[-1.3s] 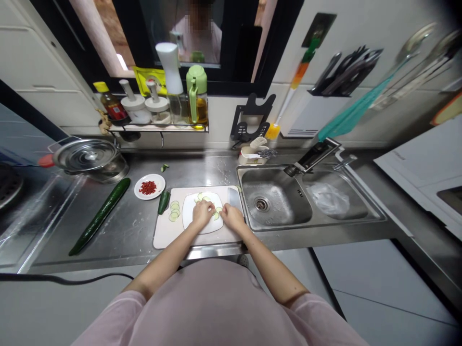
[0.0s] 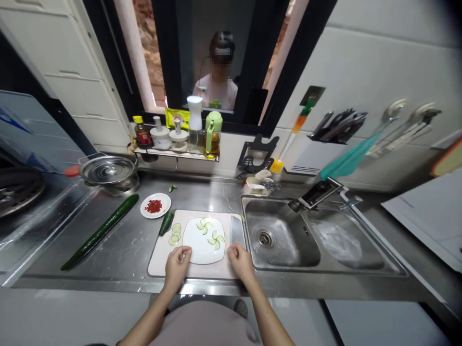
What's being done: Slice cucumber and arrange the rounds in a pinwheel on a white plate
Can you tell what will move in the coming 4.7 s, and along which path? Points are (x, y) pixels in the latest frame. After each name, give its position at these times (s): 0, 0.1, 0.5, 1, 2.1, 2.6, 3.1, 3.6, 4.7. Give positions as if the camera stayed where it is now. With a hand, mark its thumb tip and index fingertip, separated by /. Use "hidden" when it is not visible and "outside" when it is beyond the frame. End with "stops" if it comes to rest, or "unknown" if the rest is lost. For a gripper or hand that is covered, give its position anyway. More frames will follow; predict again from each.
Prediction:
thin cucumber slice: (173, 241) (173, 241) (173, 241) (172, 239) (197, 248) (201, 256) (203, 252) (206, 244) (207, 242)
left hand: (190, 249)/(190, 250) (189, 250)/(190, 251) (173, 242)/(172, 237) (174, 238)/(172, 236) (195, 246)/(196, 245) (200, 253)/(199, 253) (205, 250)/(204, 250) (208, 243)/(206, 245) (208, 245)/(208, 246)
right hand: (230, 248)/(229, 251) (228, 248)/(226, 251) (224, 245)/(222, 248) (225, 248)/(224, 252) (213, 254)/(212, 253) (200, 257)/(203, 262) (203, 251)/(205, 254) (206, 242)/(209, 249) (205, 239)/(211, 249)

